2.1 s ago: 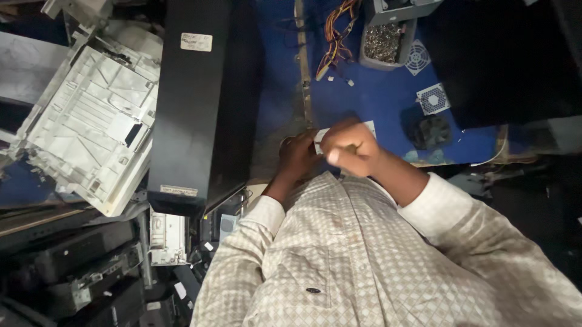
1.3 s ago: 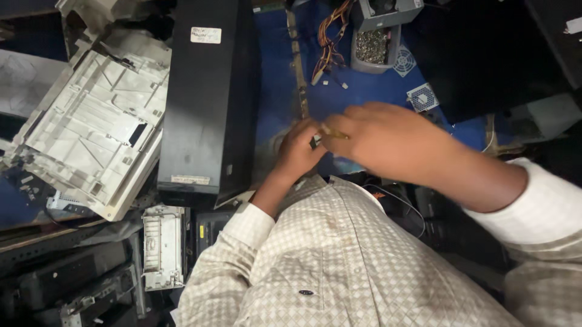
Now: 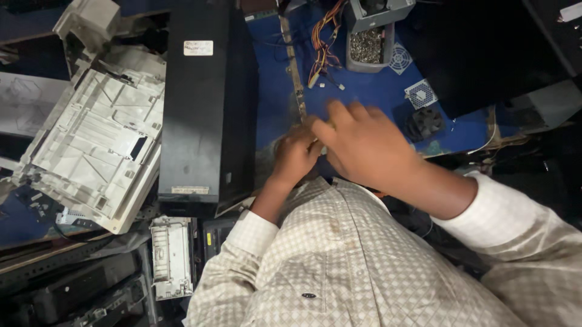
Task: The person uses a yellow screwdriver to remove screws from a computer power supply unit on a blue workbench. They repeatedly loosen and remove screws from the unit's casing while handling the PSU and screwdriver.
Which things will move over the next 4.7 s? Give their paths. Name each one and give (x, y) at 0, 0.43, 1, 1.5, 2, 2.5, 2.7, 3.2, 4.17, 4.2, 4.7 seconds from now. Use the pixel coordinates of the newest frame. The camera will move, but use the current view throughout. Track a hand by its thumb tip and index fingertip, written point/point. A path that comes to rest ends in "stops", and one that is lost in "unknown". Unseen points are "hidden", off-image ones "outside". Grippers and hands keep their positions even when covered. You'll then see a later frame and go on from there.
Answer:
yellow screwdriver: (321, 133) (315, 140) (292, 150) (290, 158) (324, 138) (328, 132) (330, 119) (333, 115) (282, 101) (283, 100) (282, 105)
silver power supply with label: (322, 149) (343, 140) (343, 140) (343, 140) (343, 140) (343, 140) (343, 140) (345, 143) (309, 100) (310, 101) (310, 90)
grey power supply with black fan and wires: (381, 11) (381, 11) (381, 11) (381, 11) (381, 11) (381, 11) (381, 11) (381, 11) (383, 14) (383, 14) (396, 19)
left hand: (321, 141)/(321, 132) (322, 143)/(319, 139) (317, 148)/(314, 144) (319, 156)/(312, 151) (324, 154)/(319, 145) (333, 146)/(324, 134) (350, 150)/(337, 116) (349, 145)/(336, 123) (320, 110)/(294, 104) (321, 109)/(294, 104) (322, 120)/(293, 107)
right hand: (336, 148)/(320, 122) (348, 137)/(333, 108) (346, 147)/(338, 150) (347, 147)/(344, 146) outside outside outside (383, 143)/(376, 109) (406, 11)/outside (407, 12)/outside (410, 14)/outside

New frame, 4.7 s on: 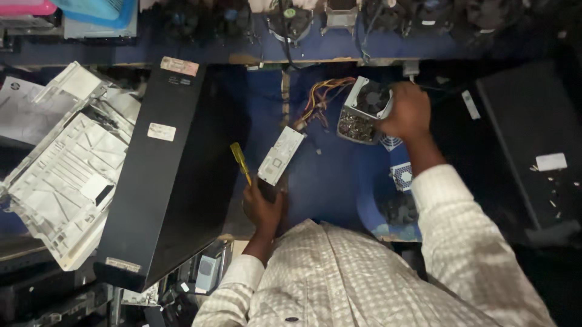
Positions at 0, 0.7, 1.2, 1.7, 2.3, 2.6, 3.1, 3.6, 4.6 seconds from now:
yellow screwdriver: (245, 173) (271, 206) (294, 244) (280, 242) (289, 224) (298, 212) (303, 208) (313, 214) (375, 254)
grey power supply with black fan and wires: (378, 102) (354, 208) (333, 226) (324, 225) (325, 226) (324, 226) (325, 225) (330, 233) (331, 243)
left hand: (282, 192)/(255, 176) (280, 231)/(268, 215) (295, 262)/(289, 249) (278, 258)/(276, 248) (294, 254)/(296, 234) (301, 251)/(301, 215) (307, 245)/(305, 212) (306, 237)/(311, 219) (358, 249)/(368, 244)
right hand: (376, 119)/(388, 89) (347, 236)/(363, 204) (337, 248)/(340, 218) (329, 246)/(350, 206) (333, 251)/(352, 230) (335, 257)/(353, 239) (347, 239)/(351, 227) (356, 231)/(364, 221) (369, 265)/(373, 249)

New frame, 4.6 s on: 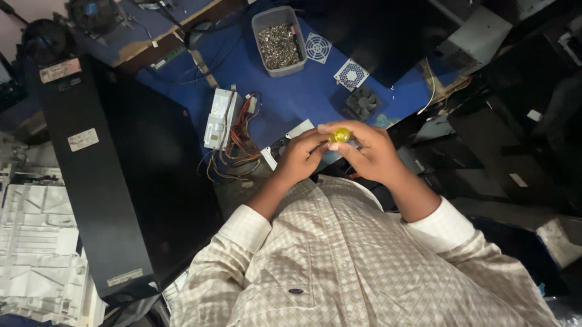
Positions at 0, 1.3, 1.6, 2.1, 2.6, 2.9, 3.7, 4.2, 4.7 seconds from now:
yellow screwdriver: (339, 136) (337, 143) (338, 150) (312, 165) (284, 152) (275, 155) (272, 158) (258, 142) (266, 143)
grey power supply with black fan and wires: (287, 147) (299, 146) stops
fan grille with concentric rings: (317, 47) (317, 47) (317, 47) (317, 47) (317, 47) (317, 47) (334, 73) (312, 107) (289, 154)
left hand: (328, 146)/(333, 135) (289, 148)/(283, 135) (283, 162)/(277, 150) (300, 176)/(299, 174) (278, 179)/(277, 175) (272, 182)/(271, 179) (274, 179)/(271, 177) (267, 171)/(262, 168) (275, 172)/(270, 170)
right hand: (333, 145)/(328, 128) (338, 152)/(334, 135) (337, 161)/(332, 143) (322, 168)/(319, 150) (352, 84)/(354, 73) (328, 70)/(330, 52) (330, 80)/(340, 49) (327, 113)/(330, 110) (308, 161)/(300, 152)

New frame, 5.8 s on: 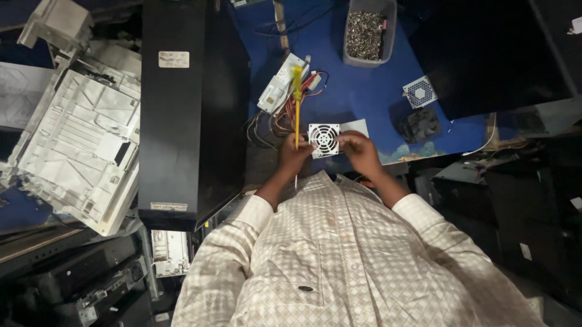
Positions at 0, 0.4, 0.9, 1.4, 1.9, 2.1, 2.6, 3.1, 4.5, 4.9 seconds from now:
yellow screwdriver: (297, 116) (319, 125) (304, 120) (302, 121) (302, 122) (301, 122) (301, 121) (301, 121) (300, 121) (308, 123)
fan grille with concentric rings: (324, 139) (327, 141) (326, 141) (326, 141) (326, 142) (326, 141) (326, 141) (326, 141) (327, 141) (337, 138)
left hand: (317, 144)/(305, 136) (321, 150)/(313, 149) (317, 150)/(303, 149) (316, 149)/(304, 147) (316, 149)/(304, 147) (316, 148)/(304, 145) (316, 149)/(304, 146) (317, 149)/(304, 146) (316, 145)/(305, 147) (305, 152)/(305, 156)
right hand: (340, 144)/(336, 138) (340, 146)/(342, 136) (340, 144)/(339, 135) (339, 143)/(339, 135) (340, 144)/(340, 135) (340, 144)/(340, 136) (339, 144)/(340, 136) (340, 144)/(340, 136) (341, 144)/(344, 135) (419, 122)/(420, 116)

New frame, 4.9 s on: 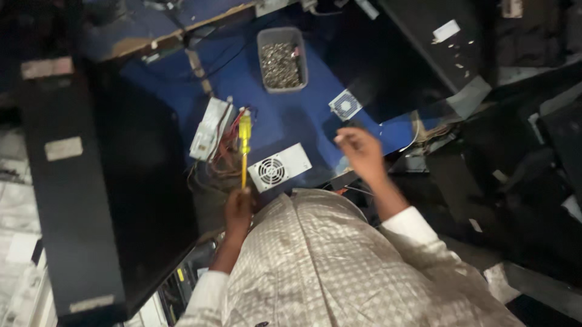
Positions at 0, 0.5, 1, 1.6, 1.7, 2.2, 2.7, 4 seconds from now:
yellow screwdriver: (245, 162) (264, 159) (276, 157) (278, 161) (281, 166) (269, 185) (292, 220) (295, 244)
left hand: (248, 191)/(250, 193) (258, 186)/(258, 179) (264, 188)/(263, 180) (263, 195)/(260, 189) (263, 196)/(262, 190) (250, 219)/(250, 212) (274, 222)/(272, 210) (260, 225)/(262, 225)
right hand: (339, 139)/(339, 133) (472, 86)/(487, 80) (385, 133)/(392, 132) (384, 126)/(387, 128) (383, 128)/(391, 126) (392, 116)/(394, 117) (294, 218)/(287, 212) (314, 251)/(321, 244)

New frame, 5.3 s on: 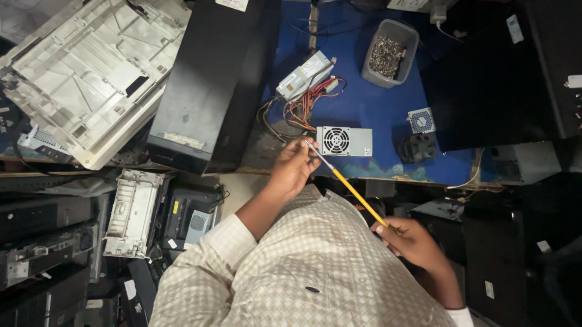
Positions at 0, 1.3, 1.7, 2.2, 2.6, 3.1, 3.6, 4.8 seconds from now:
yellow screwdriver: (359, 198) (410, 192) (408, 186) (406, 184) (407, 183) (401, 167) (390, 156) (387, 155)
left hand: (304, 143)/(310, 141) (329, 153)/(327, 145) (326, 165)/(332, 128) (327, 160)/(331, 127) (328, 160)/(332, 128) (327, 157)/(332, 128) (328, 158)/(333, 129) (327, 153)/(332, 128)
right hand: (378, 230)/(371, 232) (439, 221)/(448, 210) (433, 210)/(440, 206) (433, 206)/(438, 199) (432, 205)/(436, 197) (438, 190)/(430, 176) (408, 163)/(421, 158) (401, 160)/(423, 167)

